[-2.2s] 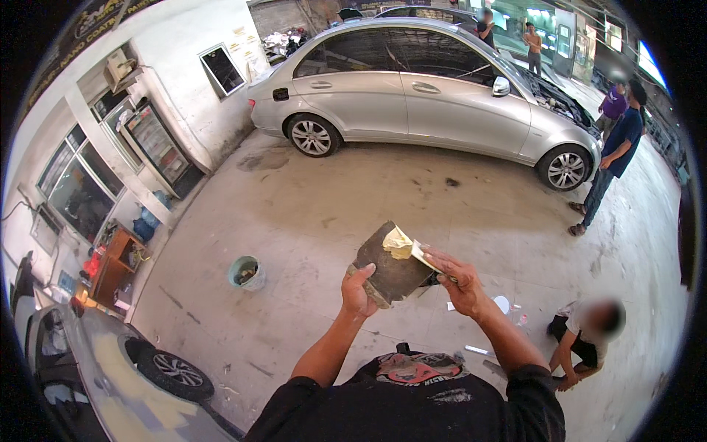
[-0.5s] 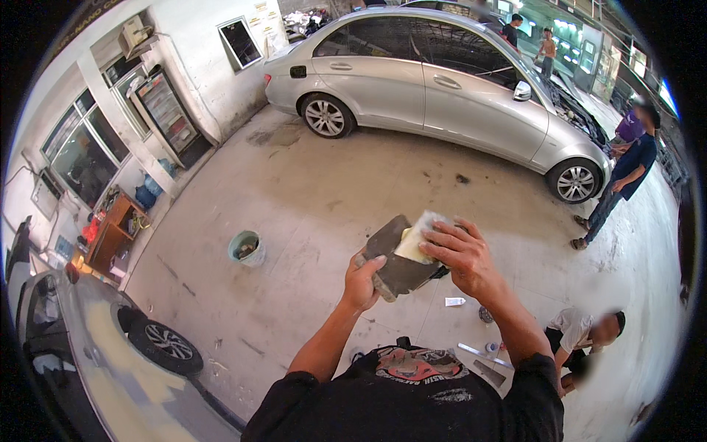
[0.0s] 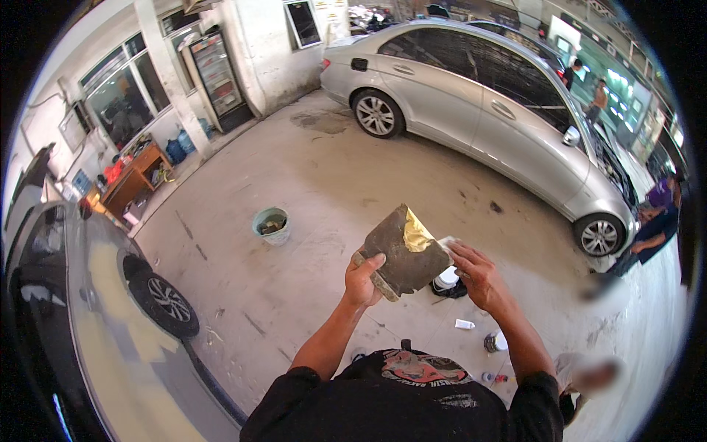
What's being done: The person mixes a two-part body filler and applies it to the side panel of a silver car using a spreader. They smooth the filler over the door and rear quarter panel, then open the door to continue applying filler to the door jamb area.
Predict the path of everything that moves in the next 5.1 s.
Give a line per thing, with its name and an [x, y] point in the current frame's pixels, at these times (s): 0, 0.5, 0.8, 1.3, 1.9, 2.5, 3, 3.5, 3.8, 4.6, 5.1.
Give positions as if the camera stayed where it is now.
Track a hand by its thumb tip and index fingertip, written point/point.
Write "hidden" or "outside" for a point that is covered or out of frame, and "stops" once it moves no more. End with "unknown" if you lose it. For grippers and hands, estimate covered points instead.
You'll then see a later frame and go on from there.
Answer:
wide dark metal scraper blade: [402, 253] [345, 264] [298, 252] [259, 233] [195, 217] [189, 242] [154, 272] [155, 299] [141, 300] [128, 296] [133, 288]
filler-coated spreader: [450, 250] [376, 231] [334, 226] [261, 209] [230, 202] [189, 213] [160, 249] [146, 277] [131, 271] stops
left hand: [379, 256]/[386, 236] [346, 274]/[349, 246] [288, 259]/[291, 239] [251, 240]/[250, 226] [203, 227]/[190, 222] [184, 250]/[178, 246] [154, 282]/[148, 276] [155, 295]/[147, 295] [140, 307]/[136, 309] [127, 305]/[124, 307] [136, 286]/[128, 289]
right hand: [457, 271]/[450, 245] [393, 228]/[387, 213] [353, 241]/[331, 237] [278, 215]/[260, 212] [237, 185]/[232, 186] [205, 213]/[188, 217] [176, 247]/[161, 251] [142, 263]/[141, 267] [140, 265]/[133, 274] [139, 270]/[126, 276] [124, 259]/[123, 267]

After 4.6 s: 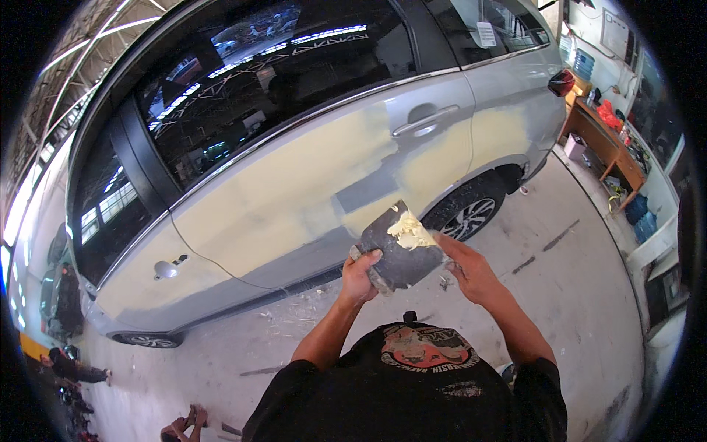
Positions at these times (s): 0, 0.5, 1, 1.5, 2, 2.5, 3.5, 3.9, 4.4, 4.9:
wide dark metal scraper blade: [399, 248] [412, 259] [398, 259] [412, 250] [381, 257] [380, 266] [291, 250] [271, 206] [236, 152] [234, 154]
filler-coated spreader: [442, 250] [445, 239] [421, 233] [450, 238] [424, 241] [410, 248] [308, 244] [320, 257] [409, 203] [395, 206]
left hand: [376, 252]/[382, 233] [413, 269]/[414, 245] [384, 258]/[386, 243] [387, 250]/[404, 238] [357, 262]/[367, 249] [379, 280]/[372, 251] [282, 253]/[288, 242] [253, 209]/[255, 200] [221, 158]/[221, 150] [230, 166]/[216, 151]
right hand: [446, 269]/[435, 243] [469, 237]/[461, 225] [443, 257]/[424, 240] [459, 261]/[451, 231] [439, 259]/[436, 234] [429, 239]/[422, 229] [314, 266]/[297, 249] [335, 267]/[331, 249] [406, 211]/[412, 197] [392, 214]/[398, 201]

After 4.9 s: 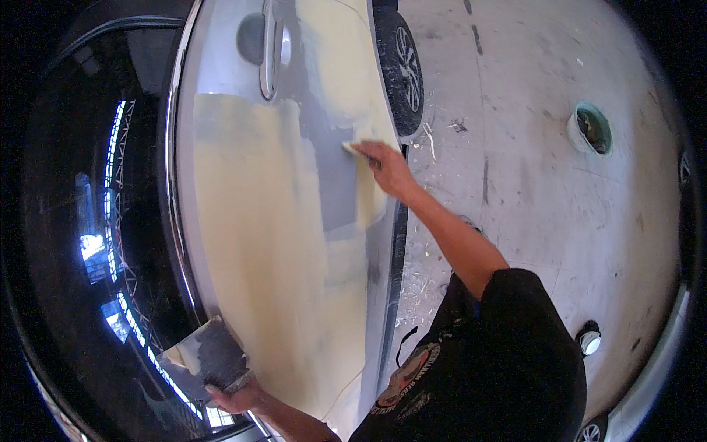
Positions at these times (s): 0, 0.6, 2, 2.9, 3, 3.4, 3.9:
filler-coated spreader: [360, 154] [357, 86] [353, 102] [357, 228] [358, 232] [381, 194] [353, 166]
left hand: [220, 375]/[197, 381] [214, 390]/[199, 382] [210, 390]/[196, 382] [200, 394]/[194, 376] [199, 392]/[193, 375] [208, 385]/[197, 375] [202, 387]/[192, 370]
right hand: [369, 163]/[355, 146] [366, 97]/[354, 81] [363, 109]/[348, 92] [368, 247]/[349, 221] [367, 253]/[349, 227] [386, 207]/[372, 190] [366, 180]/[348, 160]

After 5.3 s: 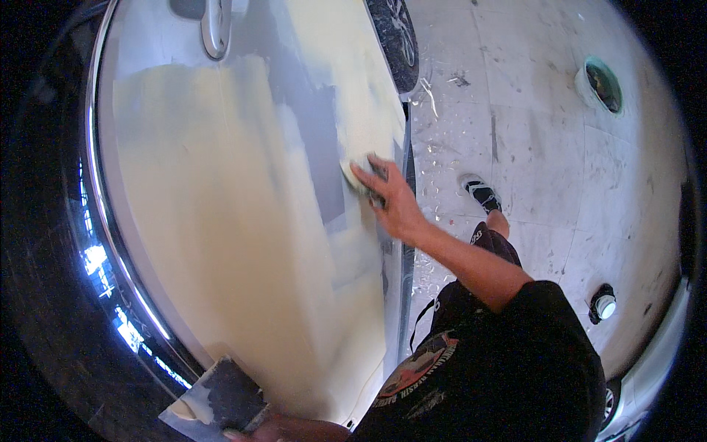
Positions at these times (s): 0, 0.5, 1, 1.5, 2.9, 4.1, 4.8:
wide dark metal scraper blade: [215, 403] [215, 395] [214, 400] [210, 397] [209, 402] [213, 407] [207, 391]
filler-coated spreader: [362, 179] [395, 161] [353, 58] [363, 193] [357, 120] [351, 61] [371, 246]
left hand: [215, 429]/[204, 410] [222, 429]/[208, 409] [228, 407]/[208, 419] [220, 431]/[204, 413] [213, 430]/[198, 420] [226, 422]/[208, 423] [225, 407]/[203, 414]
right hand: [375, 199]/[354, 165] [401, 175]/[381, 154] [366, 72]/[341, 47] [380, 216]/[352, 188] [365, 143]/[344, 110] [364, 74]/[343, 47] [379, 266]/[361, 241]

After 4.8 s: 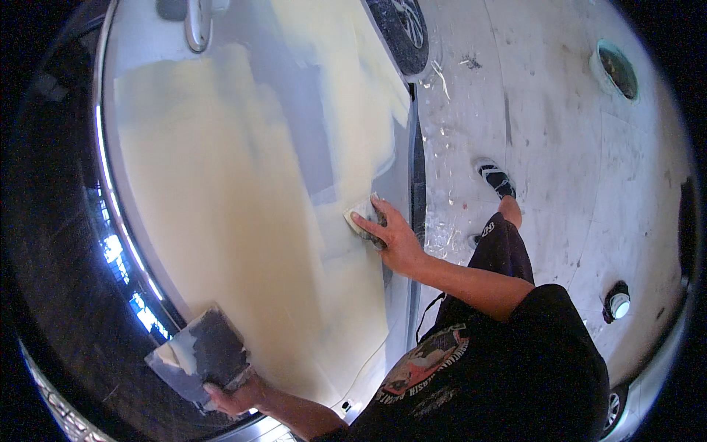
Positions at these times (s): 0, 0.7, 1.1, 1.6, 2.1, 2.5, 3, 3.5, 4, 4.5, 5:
wide dark metal scraper blade: [201, 356] [304, 291] [355, 291] [353, 295] [348, 294] [355, 297] [360, 286] [353, 270] [353, 290] [357, 298] [365, 293]
filler-coated spreader: [366, 221] [399, 180] [362, 29] [372, 156] [382, 117] [349, 50] [399, 150] [378, 54] [395, 239] [335, 16] [320, 14]
left hand: [216, 372]/[196, 378] [284, 316]/[287, 279] [330, 307]/[331, 279] [332, 311]/[329, 286] [331, 311]/[326, 287] [337, 313]/[332, 291] [340, 307]/[338, 278] [322, 286]/[326, 255] [329, 305]/[331, 278] [338, 317]/[334, 291] [345, 316]/[342, 289]
right hand: [375, 242]/[354, 216] [409, 217]/[384, 209] [375, 40]/[358, 21] [389, 162]/[364, 146] [388, 129]/[372, 113] [364, 63]/[348, 47] [409, 169]/[390, 149] [385, 65]/[370, 48] [407, 237]/[388, 226] [351, 29]/[333, 13] [338, 29]/[319, 17]

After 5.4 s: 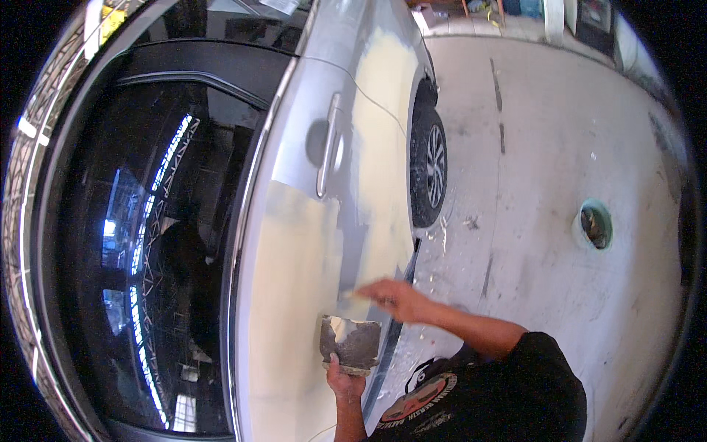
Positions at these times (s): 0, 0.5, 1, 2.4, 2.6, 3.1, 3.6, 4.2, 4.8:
wide dark metal scraper blade: [350, 344] [343, 377] [325, 378] [393, 194] [399, 166] [342, 151] [356, 171] [362, 167] [357, 192]
filler-coated spreader: [362, 295] [392, 369] [387, 385] [434, 150] [422, 133] [402, 88] [401, 88] [409, 68] [396, 92]
left hand: [335, 356]/[340, 338] [334, 392]/[330, 362] [325, 396]/[320, 378] [382, 201]/[376, 192] [389, 168]/[386, 167] [337, 155]/[330, 156] [351, 172]/[339, 175] [359, 170]/[350, 170] [349, 200]/[344, 195]
right hand: [374, 301]/[360, 288] [392, 369]/[368, 360] [403, 386]/[392, 367] [452, 170]/[431, 151] [442, 151]/[416, 135] [415, 100]/[397, 90] [411, 99]/[395, 88] [415, 82]/[405, 68] [402, 101]/[391, 85]

